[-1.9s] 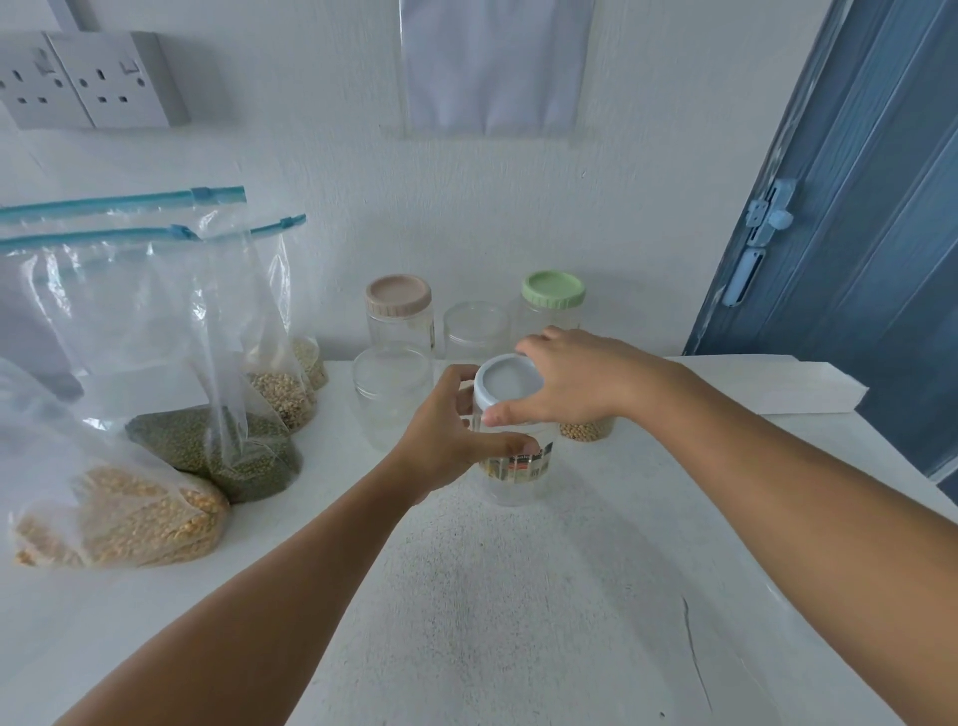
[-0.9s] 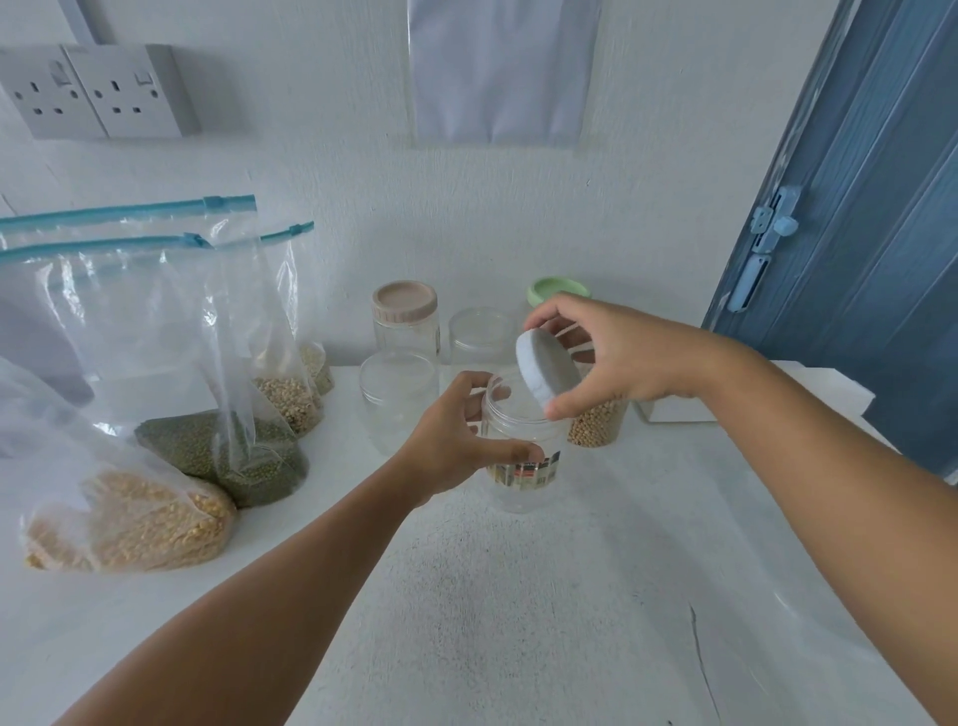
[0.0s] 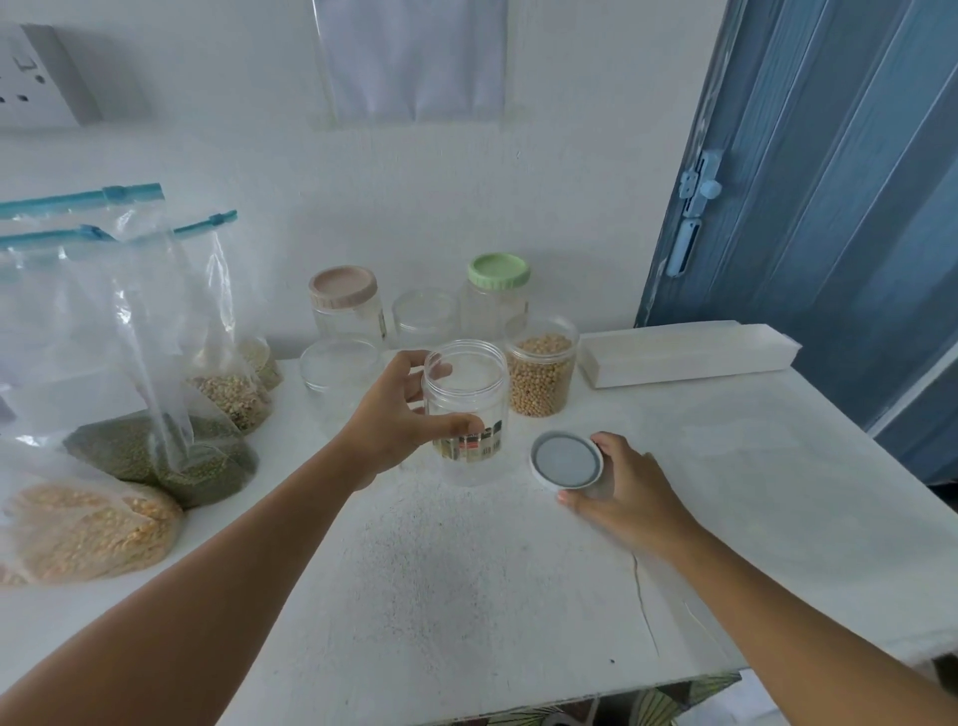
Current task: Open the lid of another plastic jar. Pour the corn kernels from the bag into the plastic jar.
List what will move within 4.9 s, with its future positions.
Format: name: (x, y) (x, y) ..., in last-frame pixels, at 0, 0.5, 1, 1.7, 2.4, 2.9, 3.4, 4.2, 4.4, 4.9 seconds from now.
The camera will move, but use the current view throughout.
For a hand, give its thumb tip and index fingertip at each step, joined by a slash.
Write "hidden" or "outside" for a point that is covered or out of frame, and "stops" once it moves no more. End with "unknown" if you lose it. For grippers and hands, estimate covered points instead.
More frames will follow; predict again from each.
zip bag of corn kernels: (67, 498) (67, 498) (67, 498) outside (80, 421) (251, 391) (242, 398) (226, 399) (227, 402) (248, 397)
left hand: (481, 430)/(446, 364) (385, 397)/(336, 338) (106, 554)/(70, 501) outside outside (134, 337)/(140, 339) (192, 302)/(186, 272) (335, 242)/(348, 236) (327, 248)/(336, 235) (172, 255)/(182, 241)
right hand: (558, 498)/(589, 444) (493, 341)/(511, 293) (201, 445)/(218, 374) (16, 425)/outside (242, 358)/(206, 344) (378, 310)/(392, 283) (368, 278)/(364, 276) (356, 279)/(357, 273) (352, 279)/(349, 277) (403, 286)/(397, 285)

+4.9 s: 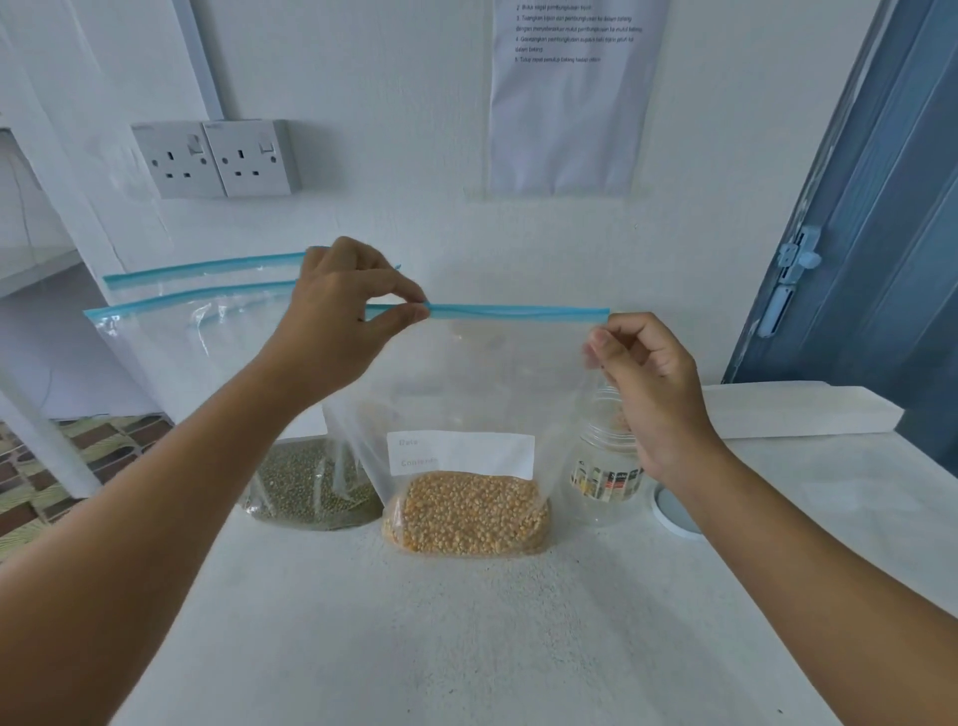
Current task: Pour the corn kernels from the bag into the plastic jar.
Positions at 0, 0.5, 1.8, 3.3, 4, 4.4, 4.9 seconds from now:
zip bag of corn kernels: (467, 427) (467, 424) (455, 451) (497, 476) (544, 480) (535, 481) (533, 488)
left hand: (420, 305)/(421, 294) (329, 306)/(329, 293) (384, 374)/(397, 389) (395, 497)/(412, 489) (456, 501)/(453, 497) (410, 436)/(418, 426) (402, 432)/(392, 419)
right hand: (599, 339)/(595, 338) (595, 330)/(602, 316) (445, 352)/(482, 364) (527, 345)/(494, 348) (603, 378)/(566, 364) (648, 386)/(615, 365) (639, 400)/(614, 377)

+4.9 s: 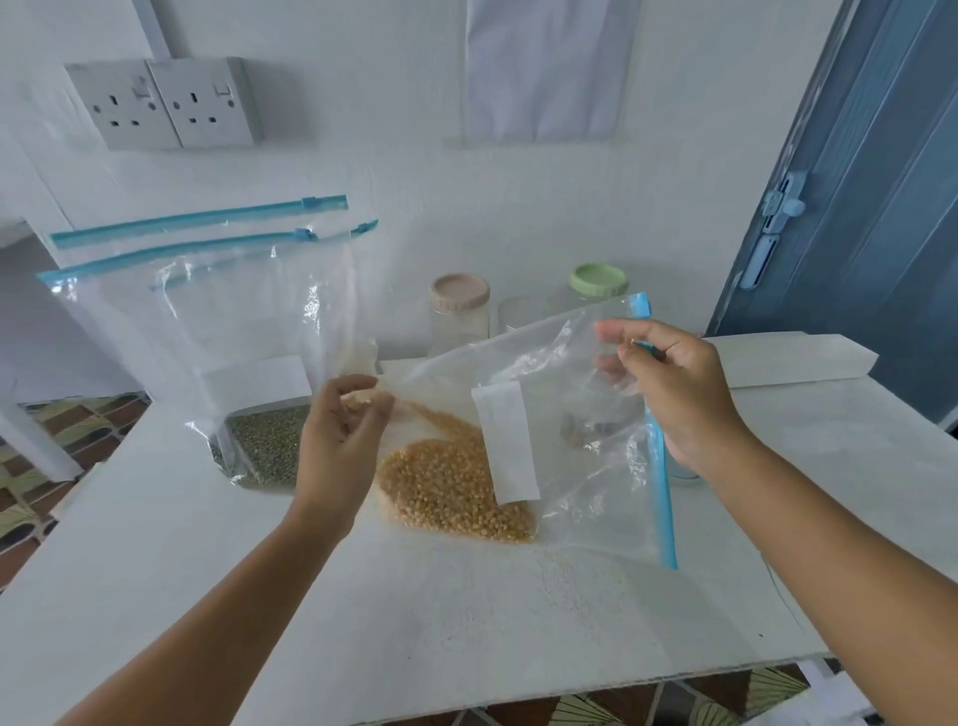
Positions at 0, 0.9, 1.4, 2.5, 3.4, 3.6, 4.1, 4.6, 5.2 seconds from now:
zip bag of corn kernels: (524, 437) (511, 435) (509, 436) (490, 436) (470, 443) (463, 449) (459, 453) (447, 444) (393, 400)
left hand: (388, 390)/(377, 377) (344, 379)/(324, 359) (335, 387)/(338, 377) (321, 362)/(296, 351) (328, 439)/(353, 421) (351, 463)/(366, 443) (347, 477)/(353, 435) (329, 449)/(333, 428) (263, 372)/(256, 358)
right hand: (628, 349)/(603, 325) (628, 349)/(601, 323) (616, 339)/(597, 320) (621, 350)/(597, 332) (597, 360)/(571, 343) (577, 365)/(556, 351) (547, 424)/(529, 394) (563, 403)/(540, 375) (515, 353)/(509, 316)

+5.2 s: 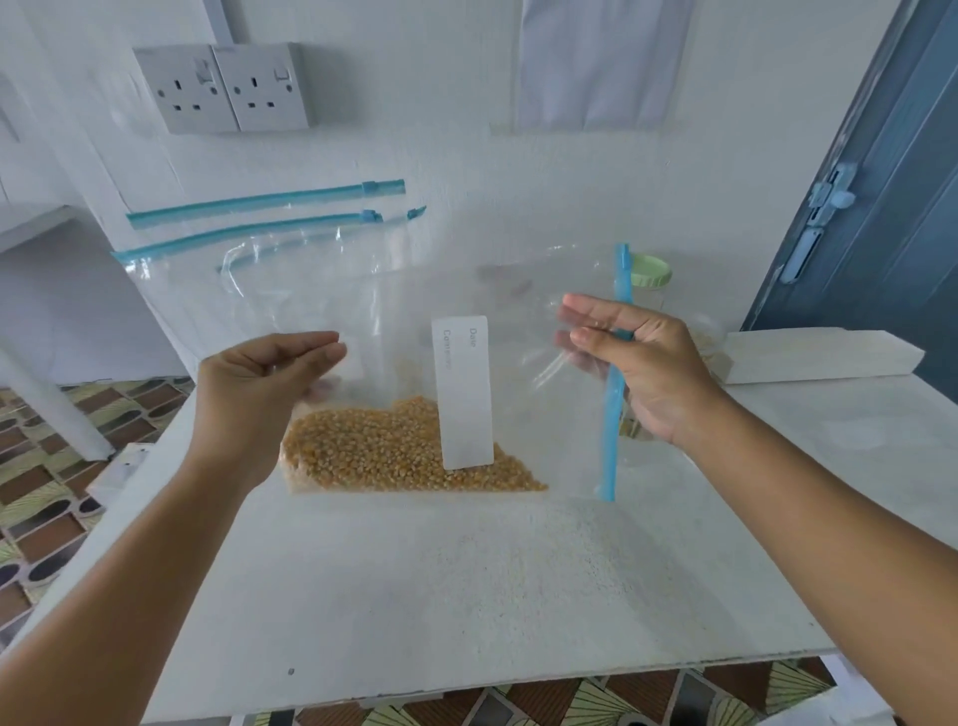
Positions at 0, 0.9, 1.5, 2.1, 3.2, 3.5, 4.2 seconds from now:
zip bag of corn kernels: (457, 382) (496, 194) (532, 194) (547, 206) (548, 184) stops
left hand: (335, 351)/(328, 337) (385, 120)/(375, 104) (441, 115)/(434, 96) (470, 108)/(463, 91) (475, 57)/(469, 36) (484, 57)/(482, 36) (490, 54)/(486, 32)
right hand: (575, 338)/(569, 302) (638, 145)/(636, 104) (666, 150)/(663, 115) (671, 188)/(675, 151) (676, 178)/(684, 139) (680, 183)/(685, 148) (679, 182)/(683, 149)

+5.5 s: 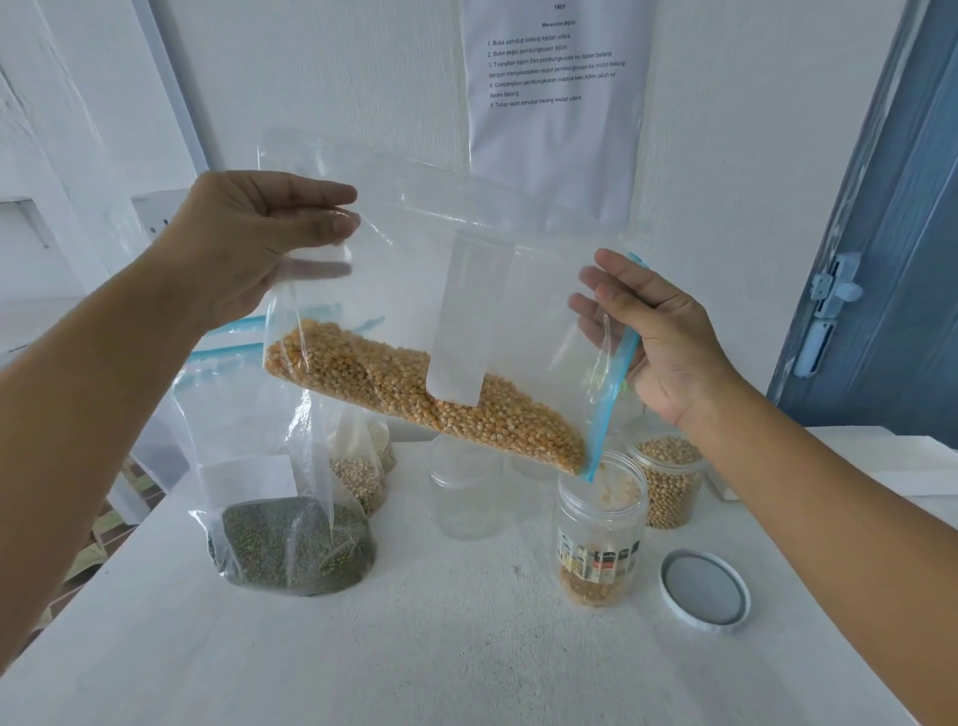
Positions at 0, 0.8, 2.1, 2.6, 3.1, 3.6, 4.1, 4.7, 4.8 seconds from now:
left hand: (345, 231)/(351, 202) (351, 229)/(356, 203) (372, 213)/(374, 185) (369, 206)/(370, 181) (360, 201)/(360, 176) (358, 202)/(361, 177) (366, 200)/(366, 178) stops
right hand: (597, 296)/(596, 262) (603, 301)/(600, 266) (614, 312)/(612, 281) (615, 309)/(612, 277) (604, 306)/(602, 274) (601, 308)/(598, 276) (605, 305)/(603, 276) (611, 304)/(610, 276) (612, 307)/(611, 278)

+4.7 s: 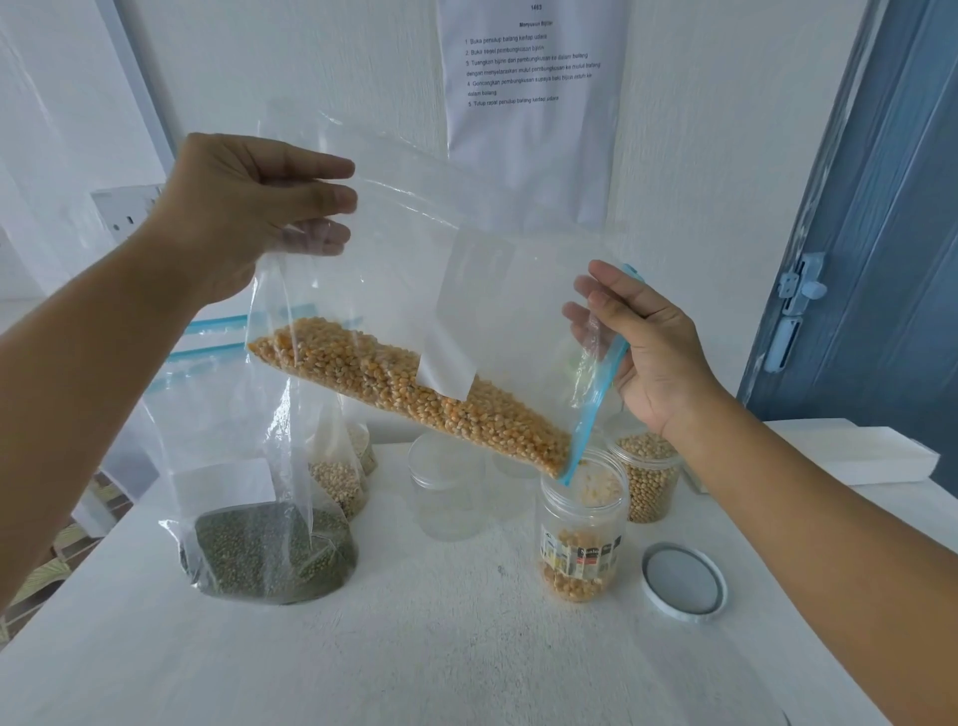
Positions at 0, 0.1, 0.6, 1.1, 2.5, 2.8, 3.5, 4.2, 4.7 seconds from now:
left hand: (346, 196)/(348, 174) (349, 193)/(349, 171) (347, 196)/(349, 171) (348, 190)/(346, 164) (350, 183)/(348, 160) (356, 183)/(353, 159) (360, 191)/(357, 165) (359, 191)/(357, 165) (366, 190)/(365, 161)

